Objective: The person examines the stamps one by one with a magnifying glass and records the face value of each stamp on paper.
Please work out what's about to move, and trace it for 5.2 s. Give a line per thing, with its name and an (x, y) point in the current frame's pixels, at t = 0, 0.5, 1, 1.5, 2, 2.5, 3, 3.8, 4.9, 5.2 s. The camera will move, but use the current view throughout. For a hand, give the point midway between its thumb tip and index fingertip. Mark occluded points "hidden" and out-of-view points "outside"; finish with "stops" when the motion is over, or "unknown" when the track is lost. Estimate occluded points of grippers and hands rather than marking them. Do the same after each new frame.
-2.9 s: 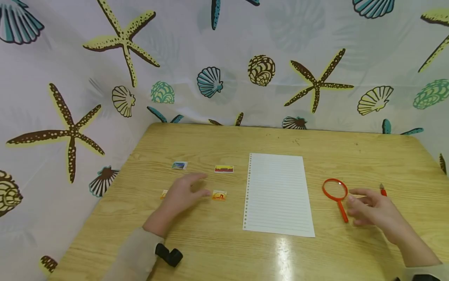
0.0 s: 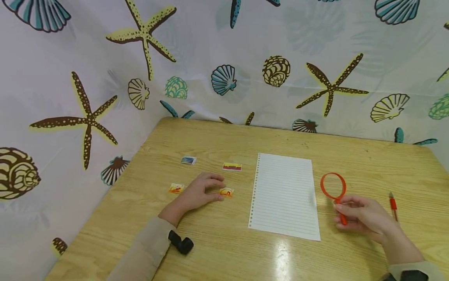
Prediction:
red magnifying glass: (337, 200) (317, 195) (297, 193) (275, 193) (254, 198) (239, 206) (233, 210) (232, 210) (248, 209) (259, 206)
right hand: (313, 199) (293, 196) (275, 194) (256, 193) (237, 198) (224, 206) (219, 209) (217, 208) (231, 208) (240, 205)

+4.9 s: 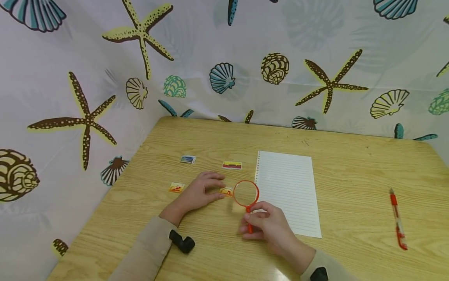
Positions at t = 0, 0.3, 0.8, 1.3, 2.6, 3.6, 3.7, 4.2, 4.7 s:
red magnifying glass: (248, 207) (259, 204) (275, 197) (296, 194) (348, 199) (350, 198) (350, 198) (352, 199) (350, 203)
left hand: (213, 186) (213, 186) (213, 186) (214, 184) (243, 186) stops
right hand: (231, 207) (241, 203) (255, 196) (274, 193) (323, 195) (327, 193) (328, 193) (329, 198) (328, 204)

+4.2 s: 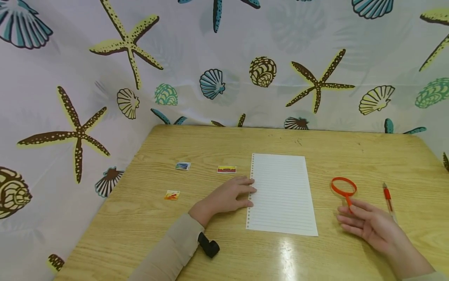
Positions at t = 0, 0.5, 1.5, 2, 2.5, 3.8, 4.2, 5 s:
red pen: (391, 212) (391, 212) (391, 212) (391, 212) (391, 212) (391, 208) (384, 199) (360, 193)
right hand: (324, 197) (324, 202) (353, 191) (363, 187) (367, 188) (361, 186) (357, 178) (339, 168)

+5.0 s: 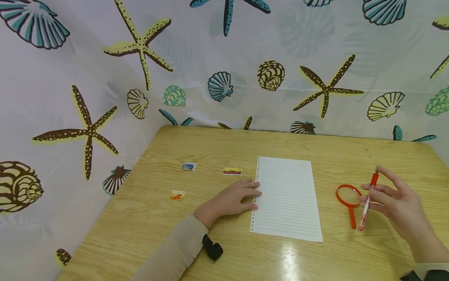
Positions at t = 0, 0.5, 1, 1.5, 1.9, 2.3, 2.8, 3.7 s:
red pen: (368, 200) (350, 196) (346, 193) (338, 174) (316, 178) (301, 178) (289, 177) (286, 179)
right hand: (346, 174) (327, 174) (312, 170) (293, 170) (274, 172) (265, 172) (256, 172) (255, 175)

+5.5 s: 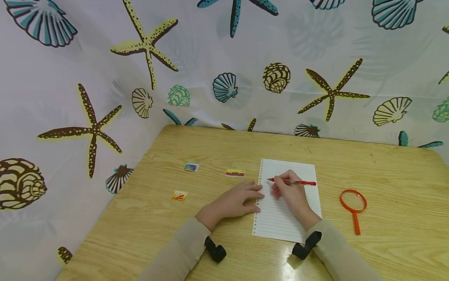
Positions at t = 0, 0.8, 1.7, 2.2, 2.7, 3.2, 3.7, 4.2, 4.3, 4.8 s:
red pen: (292, 181) (294, 180) (293, 190) (292, 193) (311, 197) (346, 210) (388, 214) (404, 221) (402, 221) (398, 220)
right hand: (259, 174) (256, 170) (262, 171) (272, 174) (289, 180) (320, 190) (356, 194) (367, 197) (365, 196) (356, 199)

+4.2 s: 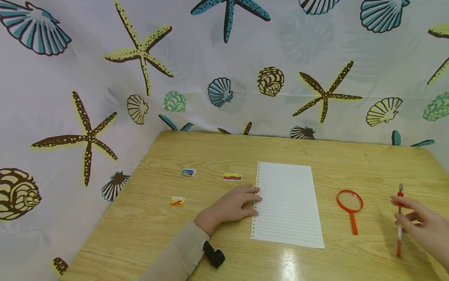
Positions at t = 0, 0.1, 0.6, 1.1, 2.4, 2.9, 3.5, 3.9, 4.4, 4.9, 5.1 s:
red magnifying glass: (351, 212) (351, 212) (351, 212) (351, 212) (351, 212) (351, 212) (352, 212) (351, 212) (355, 215) (346, 217) (337, 215)
right hand: (363, 197) (361, 196) (353, 199) (352, 202) (329, 202) (327, 205) (325, 209) (325, 211) (328, 212) (321, 214) (315, 212)

